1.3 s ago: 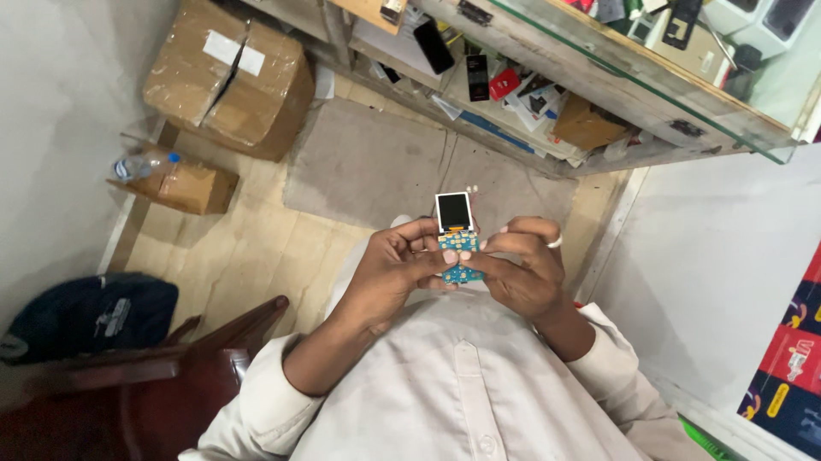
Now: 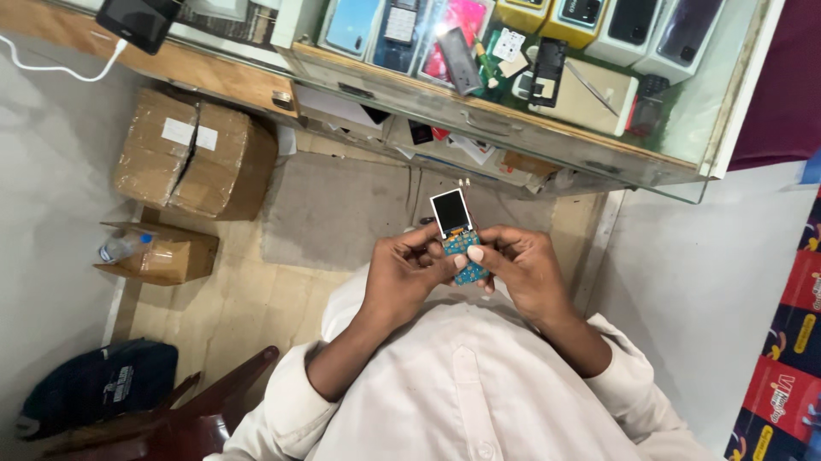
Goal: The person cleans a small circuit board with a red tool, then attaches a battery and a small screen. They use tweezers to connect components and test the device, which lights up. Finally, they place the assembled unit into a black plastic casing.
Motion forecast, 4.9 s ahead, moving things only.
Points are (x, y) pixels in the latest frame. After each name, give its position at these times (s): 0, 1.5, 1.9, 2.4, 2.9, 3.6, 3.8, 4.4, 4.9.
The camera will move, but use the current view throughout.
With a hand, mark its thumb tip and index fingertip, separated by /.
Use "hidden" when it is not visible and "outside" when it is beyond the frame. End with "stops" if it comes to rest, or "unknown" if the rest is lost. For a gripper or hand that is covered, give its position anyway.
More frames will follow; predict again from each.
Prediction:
blue circuit board with small screen: (459, 238) (433, 82) (431, 66) (452, 65) (467, 62) (477, 71) stops
metal tweezers: (591, 90) (592, 99) (530, 83) (536, 77) (553, 80) (565, 84) stops
left hand: (461, 261)/(462, 229) (424, 104)/(436, 70) (424, 88)/(436, 59) (447, 88)/(456, 49) (462, 86)/(471, 47) (472, 95)/(479, 52) stops
right hand: (476, 251)/(468, 245) (571, 92)/(585, 78) (481, 78)/(500, 72) (499, 71)/(516, 67) (515, 73)/(527, 72) (523, 78)/(539, 73) stops

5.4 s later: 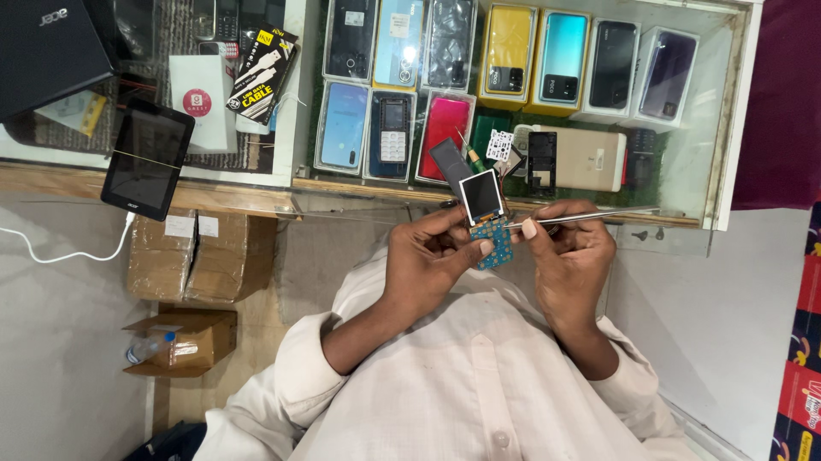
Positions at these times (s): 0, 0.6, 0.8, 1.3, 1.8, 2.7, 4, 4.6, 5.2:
blue circuit board with small screen: (486, 220) (484, 219) (487, 217) (489, 216) (491, 215) (490, 214) (489, 223) (496, 231) (498, 235)
metal tweezers: (577, 216) (578, 213) (581, 211) (584, 209) (587, 213) (589, 212) (591, 224) (625, 198) (592, 178)
left hand: (487, 246)/(487, 202) (485, 244)/(486, 201) (486, 244)/(489, 205) (487, 241)/(489, 200) (490, 241)/(489, 196) (491, 241)/(489, 198) (489, 248)/(486, 205) (493, 258)/(495, 218) (494, 258)/(500, 227)
right hand: (528, 222)/(542, 214) (524, 218)/(539, 211) (526, 217)/(541, 211) (528, 215)/(543, 210) (533, 218)/(549, 209) (530, 216)/(549, 209) (529, 226)/(548, 220) (610, 195)/(608, 193) (586, 175)/(599, 184)

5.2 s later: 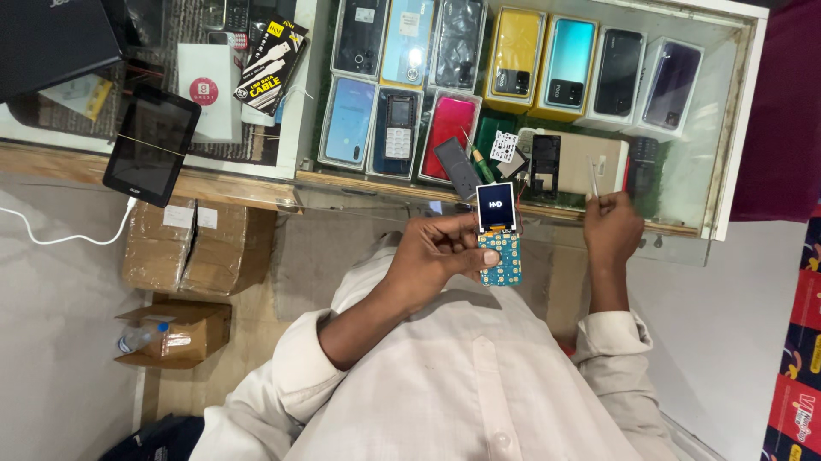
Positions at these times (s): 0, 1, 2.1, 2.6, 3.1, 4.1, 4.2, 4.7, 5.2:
blue circuit board with small screen: (499, 234) (510, 246) (459, 215) (413, 175) (380, 158) (380, 184) (380, 183) (387, 188) (438, 226)
left hand: (494, 256)/(501, 227) (501, 271)/(514, 233) (458, 229)/(464, 203) (427, 180)/(428, 150) (398, 161)/(399, 128) (393, 188)/(398, 158) (391, 186)/(394, 158) (401, 193)/(403, 165) (435, 239)/(448, 214)
right hand: (587, 180)/(600, 189) (515, 198)/(556, 110) (517, 192)/(520, 194) (514, 176)/(521, 180) (514, 176)/(519, 181) (518, 173)/(521, 178) (517, 171)/(520, 176) (528, 174)/(526, 192) outside

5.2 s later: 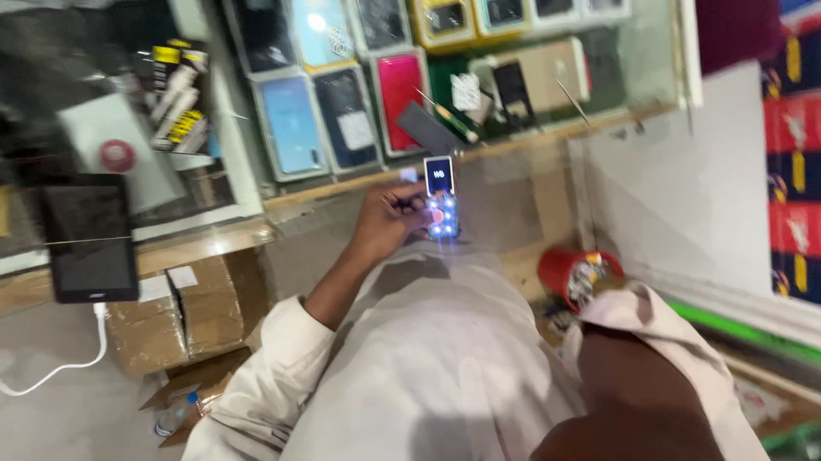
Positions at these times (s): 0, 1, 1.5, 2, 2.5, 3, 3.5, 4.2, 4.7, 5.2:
blue circuit board with small screen: (441, 197) (579, 385) (610, 424) (595, 398) (584, 330) (516, 230) (459, 179) (493, 134) (478, 122) (451, 111)
left hand: (444, 212)/(446, 182) (570, 403)/(583, 378) (599, 438)/(616, 415) (586, 413)/(604, 390) (578, 348)/(587, 315) (514, 253)/(520, 216) (458, 201)/(451, 164) (500, 156)/(481, 127) (483, 146)/(467, 111) (457, 136)/(439, 95)
right hand: outside outside outside outside (603, 353)/(608, 340) (526, 254)/(518, 249) (474, 200)/(470, 198) (527, 140)/(520, 145) (533, 98)/(533, 87) (563, 96)/(571, 93)

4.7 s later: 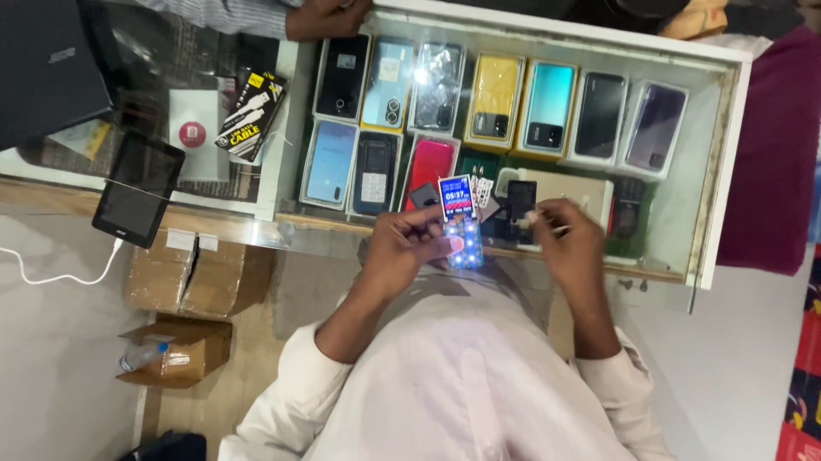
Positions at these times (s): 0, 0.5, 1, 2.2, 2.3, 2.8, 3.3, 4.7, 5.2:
blue circuit board with small screen: (462, 223) (439, 205) (435, 203) (433, 198) (434, 198) (438, 198) (435, 198) stops
metal tweezers: (568, 228) (571, 223) (558, 207) (520, 216) (520, 216) (528, 216) (522, 214) (524, 223) (519, 225)
left hand: (457, 245)/(458, 210) (434, 228)/(436, 188) stops
right hand: (534, 221)/(538, 211) (569, 230)/(577, 230) (557, 210)/(558, 192) (497, 215)/(500, 207) (497, 215)/(499, 209) (503, 210)/(506, 206) (496, 209)/(501, 204) (501, 219)/(506, 213) (495, 223)/(500, 217)

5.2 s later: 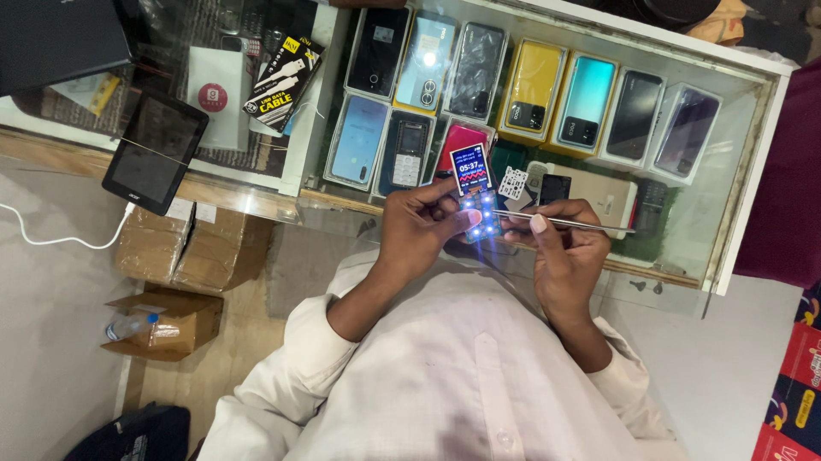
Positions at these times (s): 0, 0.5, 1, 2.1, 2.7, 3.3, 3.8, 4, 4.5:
blue circuit board with small screen: (476, 193) (475, 195) (478, 198) (481, 197) (483, 196) (485, 196) (481, 203) (468, 201) (461, 202)
metal tweezers: (563, 222) (564, 223) (567, 221) (569, 218) (574, 222) (523, 234) (530, 210) (596, 206) (618, 222)
small phone battery: hidden hidden hidden hidden hidden (511, 215) (507, 211) (561, 206) (606, 210)
left hand: (476, 217)/(472, 175) (476, 220)/(472, 178) (478, 223)/(474, 182) (481, 221)/(477, 181) (480, 220)/(477, 178) (482, 219)/(480, 179) (480, 222)/(477, 180) (468, 216)/(468, 186) (451, 209)/(459, 190)
right hand: (538, 217)/(543, 212) (537, 216)/(540, 211) (543, 215)/(547, 210) (542, 212)/(546, 207) (550, 215)/(553, 209) (527, 212)/(505, 210) (518, 218)/(512, 215) (573, 215)/(572, 213) (595, 212)/(599, 209)

